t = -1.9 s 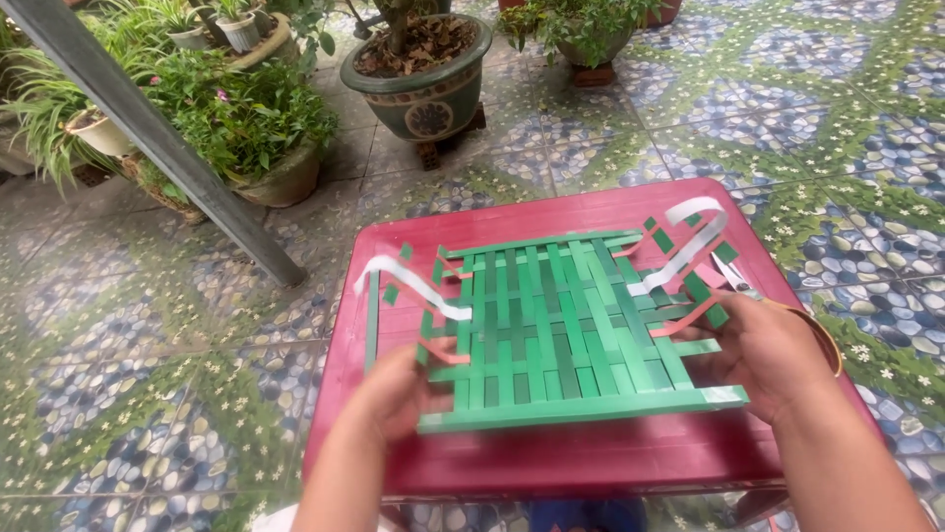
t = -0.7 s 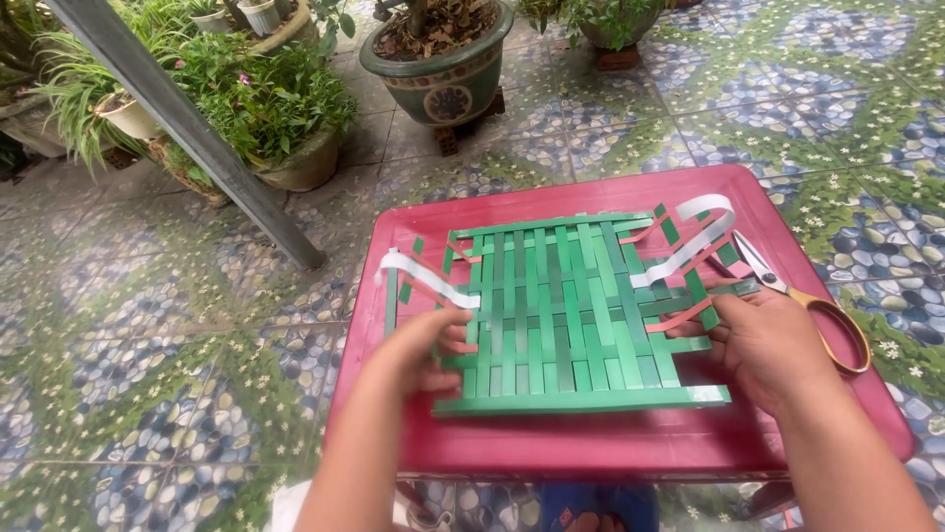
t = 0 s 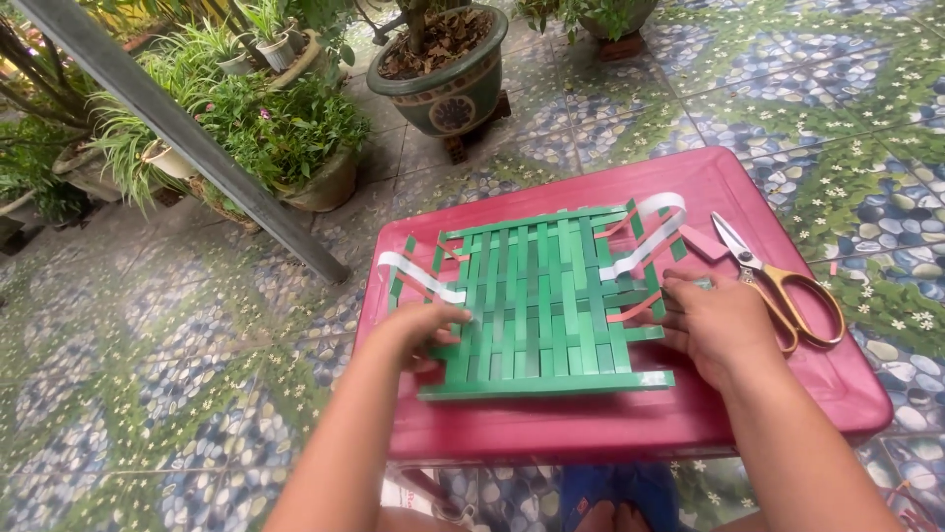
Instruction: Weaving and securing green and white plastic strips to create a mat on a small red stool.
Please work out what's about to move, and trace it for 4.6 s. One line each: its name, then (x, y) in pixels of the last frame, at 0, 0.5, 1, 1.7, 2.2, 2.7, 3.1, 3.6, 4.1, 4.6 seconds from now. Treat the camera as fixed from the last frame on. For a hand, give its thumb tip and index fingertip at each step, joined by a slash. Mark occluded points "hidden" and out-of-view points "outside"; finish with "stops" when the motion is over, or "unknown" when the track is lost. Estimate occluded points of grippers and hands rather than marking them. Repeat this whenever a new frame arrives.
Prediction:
left hand: (468, 317)/(454, 327) (461, 327)/(441, 323) (460, 331)/(440, 323) (462, 332)/(439, 323) (441, 306)/(441, 320) (404, 304)/(441, 322) (425, 316)/(435, 321) (431, 319)/(433, 326) (429, 314)/(432, 319) (430, 316)/(429, 317)
right hand: (665, 277)/(663, 272) (649, 286)/(650, 274) (644, 284)/(646, 276) (635, 285)/(634, 287) (646, 294)/(648, 288) (641, 294)/(645, 286) (642, 294)/(646, 287) stops

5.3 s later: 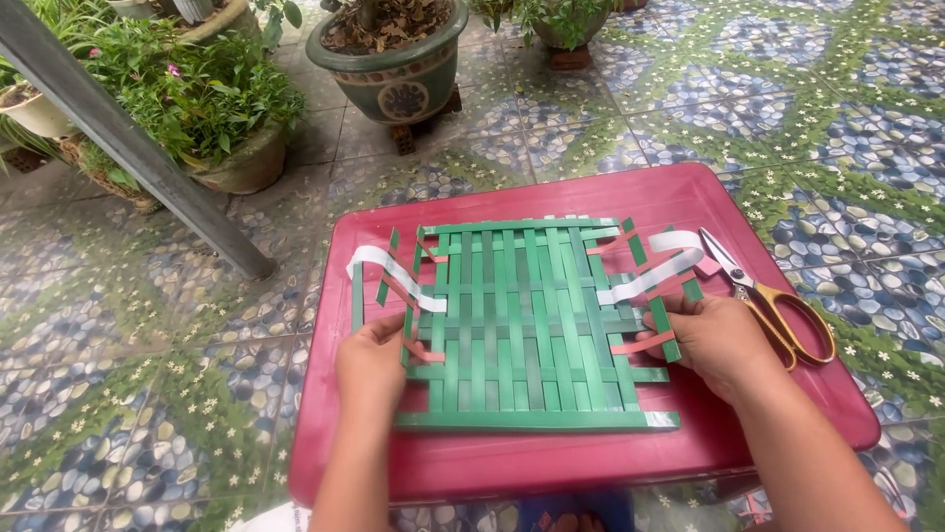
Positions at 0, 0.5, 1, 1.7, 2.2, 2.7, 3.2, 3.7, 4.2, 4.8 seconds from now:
left hand: (415, 329)/(408, 323) (412, 328)/(408, 324) (399, 332)/(399, 326) (430, 410)/(397, 402) (431, 404)/(406, 395) (438, 407)/(420, 408) (442, 400)/(424, 402) (435, 396)/(417, 391) (598, 439)/(589, 365) (606, 406)/(603, 373)
right hand: (642, 315)/(647, 307) (640, 315)/(645, 307) (639, 314)/(645, 304) (665, 382)/(701, 372) (662, 378)/(679, 374) (646, 384)/(661, 390) (642, 389)/(642, 373) (641, 385)/(641, 373) (655, 420)/(649, 392) (659, 399)/(649, 386)

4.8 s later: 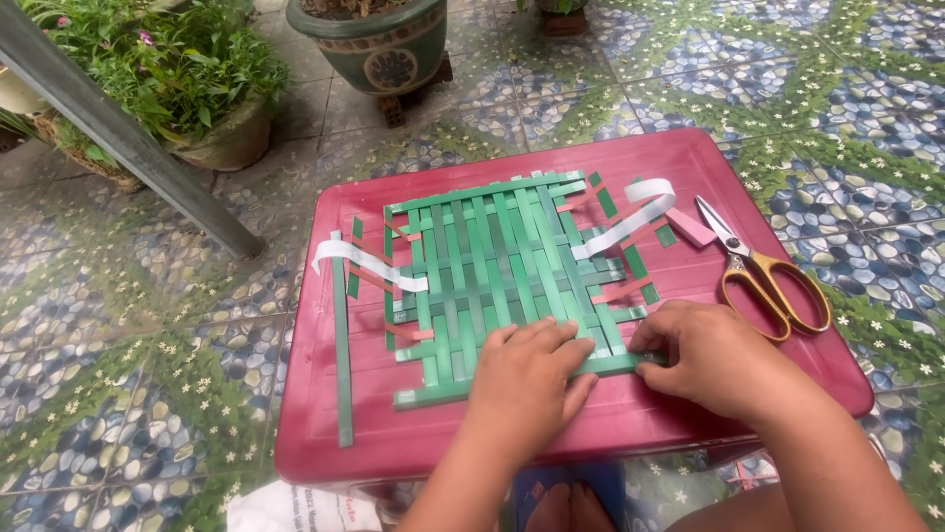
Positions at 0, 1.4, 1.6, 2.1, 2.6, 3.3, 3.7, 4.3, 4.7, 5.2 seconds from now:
left hand: (593, 374)/(591, 341) (585, 371)/(556, 317) (470, 353)/(475, 323) (380, 365)/(420, 326) (393, 369)/(417, 355) (408, 351)/(426, 334) (412, 352)/(427, 341) (411, 344)/(425, 342) (412, 340)/(426, 339) (406, 351)/(427, 333)
right hand: (648, 366)/(638, 353) (653, 323)/(657, 318) (670, 321)/(673, 326) (638, 320)/(602, 283) (652, 316)/(591, 287) (634, 311)/(599, 296) (626, 307)/(593, 296) (630, 301)/(596, 292) stops

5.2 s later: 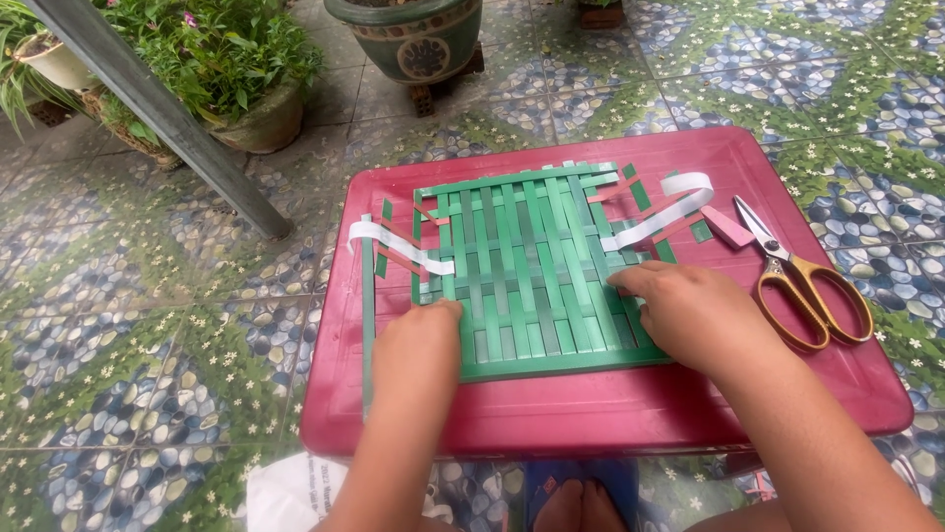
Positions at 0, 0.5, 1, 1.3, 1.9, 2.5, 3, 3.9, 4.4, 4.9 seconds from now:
green woven plastic strip mat: (532, 273) (528, 273) (530, 274) (532, 274) (548, 266) (544, 270) (540, 293) (584, 238) (614, 348) (548, 325)
left hand: (431, 336)/(453, 319) (614, 394)/(602, 369) (626, 420)/(593, 364) (614, 397)/(591, 359) (544, 292)/(531, 257) (557, 189)/(528, 168) (549, 180)/(514, 160) (530, 223)/(538, 193) (569, 516)/(544, 432) (406, 397)/(435, 406)
right hand: (659, 307)/(628, 288) (710, 259)/(686, 248) (777, 250)/(753, 235) (786, 250)/(760, 235) (777, 269)/(733, 267) (680, 385)/(665, 421) (646, 409)/(634, 436) (677, 291)/(644, 285) (756, 260)/(693, 228) (754, 305)/(731, 294)

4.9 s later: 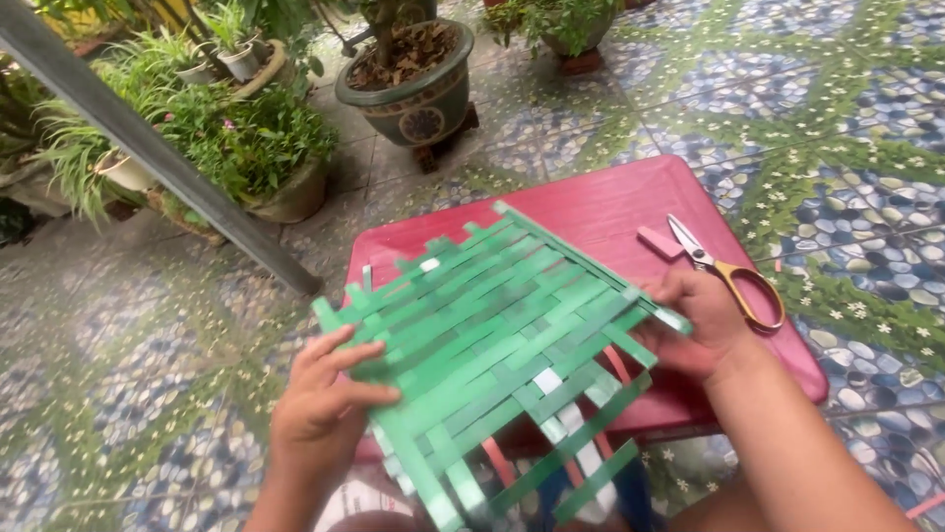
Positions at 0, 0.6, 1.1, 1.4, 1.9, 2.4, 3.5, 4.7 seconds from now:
green woven plastic strip mat: (480, 337) (471, 309) (473, 315) (471, 316) (468, 324) (463, 325) (469, 327) (470, 328)
left hand: (376, 401)/(391, 403) (343, 391)/(356, 371) (370, 402)/(379, 396) (367, 401)/(375, 401) (360, 401)/(374, 406) (347, 403)/(371, 415) (358, 400)/(373, 416) (370, 406)/(385, 431)
right hand: (657, 307)/(636, 300) (590, 296)/(568, 298) (584, 302)/(566, 306) (581, 307)/(566, 310) (571, 335)/(572, 315) (561, 347)/(552, 321) (575, 343)/(551, 317) (585, 317)/(576, 328)

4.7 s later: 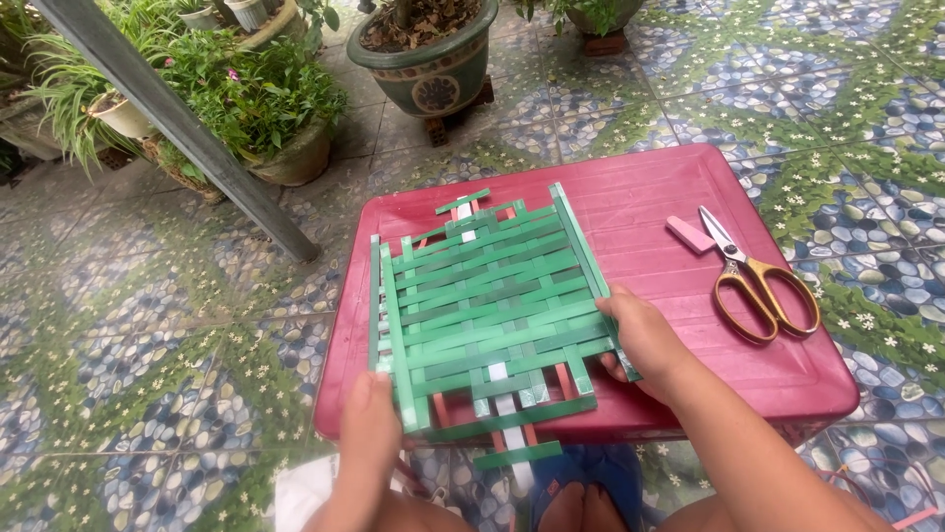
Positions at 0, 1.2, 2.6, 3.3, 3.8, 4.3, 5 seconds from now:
green woven plastic strip mat: (487, 303) (480, 268) (478, 297) (483, 308) (485, 307) stops
left hand: (375, 376)/(390, 402) (296, 213)/(337, 204) (408, 220)/(402, 213) (450, 210)/(428, 201) (444, 200)/(428, 206) (453, 224)/(429, 199) (433, 228)/(411, 208)
right hand: (610, 301)/(599, 311) (654, 379)/(664, 408) (554, 202)/(562, 161) (485, 218)/(483, 150) (495, 241)/(518, 191) (536, 232)/(536, 143) (507, 201)/(528, 133)

